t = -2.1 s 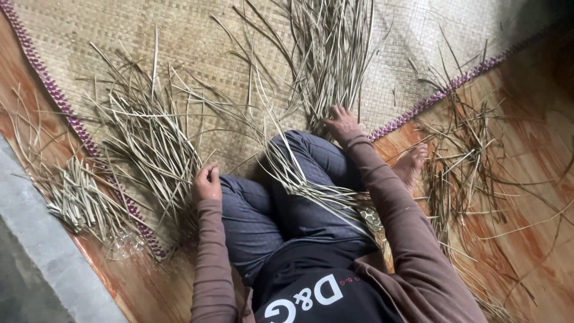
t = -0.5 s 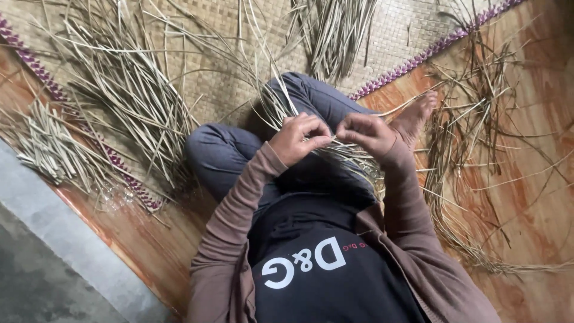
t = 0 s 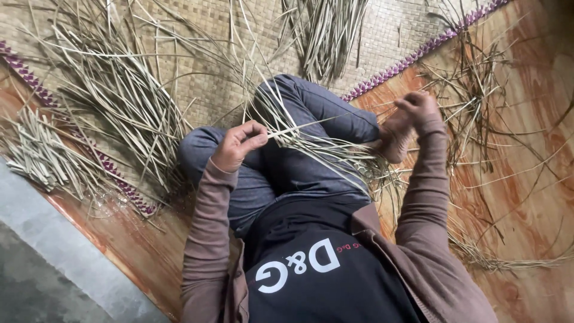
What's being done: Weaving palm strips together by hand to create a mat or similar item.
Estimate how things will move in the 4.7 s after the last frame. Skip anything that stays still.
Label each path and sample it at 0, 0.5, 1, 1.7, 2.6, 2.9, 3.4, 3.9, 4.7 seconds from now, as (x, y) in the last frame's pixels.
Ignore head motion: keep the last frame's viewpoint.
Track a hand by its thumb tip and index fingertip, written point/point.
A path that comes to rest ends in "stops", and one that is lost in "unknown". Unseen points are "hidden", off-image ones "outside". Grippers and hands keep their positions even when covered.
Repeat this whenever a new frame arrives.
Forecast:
long single palm strip: (318, 122) (320, 131) (283, 132) (273, 142) (295, 139) (283, 137) (295, 136) (285, 150) (252, 148)
left hand: (270, 138)/(271, 139) (319, 134)/(313, 131) (220, 150)/(216, 154) (240, 144)/(240, 140) (296, 143)/(294, 141) (283, 143)/(271, 143) (295, 140)/(295, 139) (287, 153)/(285, 158) (135, 190)/(140, 194)
right hand: (393, 104)/(399, 103) (316, 137)/(319, 128) (332, 123)/(333, 122) (302, 133)/(304, 130) (299, 137)/(304, 131) (292, 135)/(298, 134) (296, 139)/(297, 128) (287, 157)/(287, 143) (324, 116)/(331, 118)

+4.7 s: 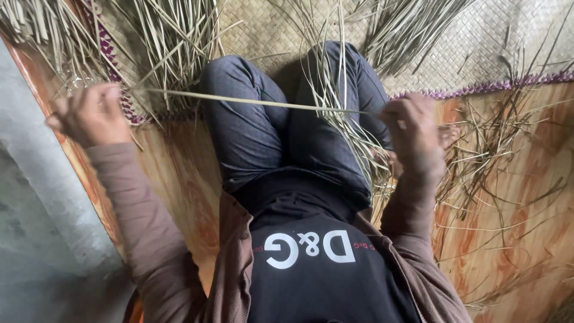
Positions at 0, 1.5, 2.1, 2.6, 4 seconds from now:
long single palm strip: (287, 105) (327, 111) (337, 114) (331, 112) (330, 113)
left hand: (110, 83)/(115, 92) (323, 113)/(325, 114) (326, 116)/(322, 121) (327, 116)/(326, 114) (329, 117)/(325, 121)
right hand: (380, 110)/(387, 116) (340, 112)/(346, 108) (539, 53)/(538, 60) (349, 114)/(350, 107) (388, 125)/(397, 82)

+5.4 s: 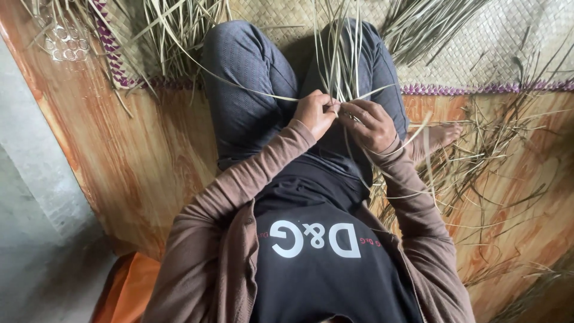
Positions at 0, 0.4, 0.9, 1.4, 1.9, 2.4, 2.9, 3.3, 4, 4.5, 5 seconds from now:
partly woven bunch of palm strips: (342, 108) (341, 107) (344, 101) (344, 108) (346, 110) (343, 112) (345, 113) (342, 113) (342, 116) (342, 120) (344, 115)
long single palm strip: (330, 104) (328, 104) (332, 101) (332, 108) (333, 110) (330, 111) (331, 112) (327, 115) stops
left hand: (337, 109)/(336, 108) (333, 110)/(334, 107) (336, 107)/(337, 101) (336, 112)/(336, 106) (336, 110)/(332, 108) (338, 112)/(331, 108) (334, 114)/(329, 109) (330, 117)/(326, 115) stops
right hand: (347, 121)/(339, 116) (339, 98)/(337, 98) (344, 98)/(351, 92) (346, 119)/(342, 115) (352, 120)/(348, 115) (342, 96)/(343, 95) (349, 115)/(349, 113) (352, 121)/(346, 124) (343, 105)/(344, 106) (346, 108)/(341, 105) (349, 121)/(351, 118)

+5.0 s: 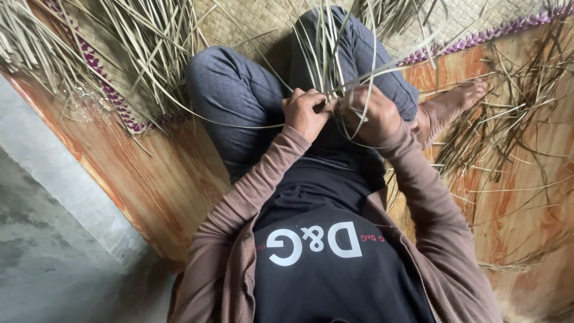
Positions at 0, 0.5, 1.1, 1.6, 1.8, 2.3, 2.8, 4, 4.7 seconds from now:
left hand: (332, 104)/(329, 105) (332, 106)/(326, 110) (332, 110)/(328, 113) (337, 111)/(330, 111) (339, 111)/(330, 111) (341, 113)/(329, 106) (338, 105)/(333, 105) stops
right hand: (341, 107)/(342, 104) (343, 125)/(344, 121) (347, 119)/(355, 114) (343, 119)/(350, 119) (351, 109)/(355, 114) (338, 95)/(338, 96) (523, 147)/(547, 126) (329, 131)/(337, 96) (372, 124)/(374, 118)

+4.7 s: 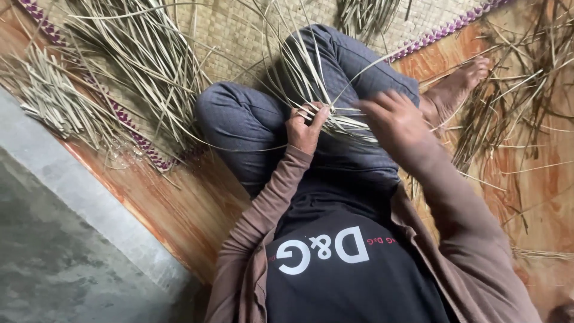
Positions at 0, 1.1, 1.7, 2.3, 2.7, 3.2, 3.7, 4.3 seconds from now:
left hand: (330, 111)/(324, 109) (327, 111)/(323, 111) (324, 108)/(320, 110) (320, 108)/(317, 109) (321, 110)/(319, 111) (319, 103)/(319, 106) (328, 100)/(323, 104) (326, 101)/(321, 104)
right hand: (364, 123)/(365, 117) (334, 120)/(341, 125) (343, 122)/(345, 119) (456, 155)/(466, 163) (475, 91)/(474, 99) (331, 114)/(334, 110) (331, 112)/(335, 102) (325, 112)/(331, 113)

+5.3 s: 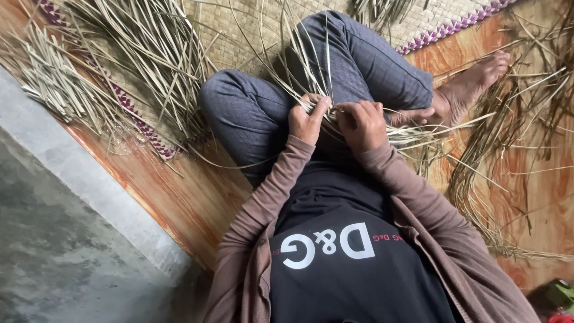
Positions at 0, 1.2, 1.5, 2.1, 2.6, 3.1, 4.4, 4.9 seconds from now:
partly woven bunch of palm strips: (331, 111) (331, 109) (332, 106) (331, 105) (336, 106) (333, 105) (342, 99) (345, 103)
long single palm strip: (326, 114) (321, 110) (326, 110) (327, 109) (331, 110) (329, 109) (337, 104) (339, 106)
left hand: (331, 99)/(327, 103) (284, 55)/(297, 56) (332, 106)/(320, 106) (335, 108)/(329, 103) (337, 100)/(330, 99) (337, 93)/(329, 95) (342, 101)/(325, 106) (343, 85)/(332, 96)
right hand: (336, 111)/(337, 106) (336, 114)/(337, 111) (333, 110)/(336, 104) (335, 106)/(329, 98) (339, 110)/(337, 108) (336, 107)/(339, 107) (336, 114)/(346, 105) (335, 123)/(348, 108)

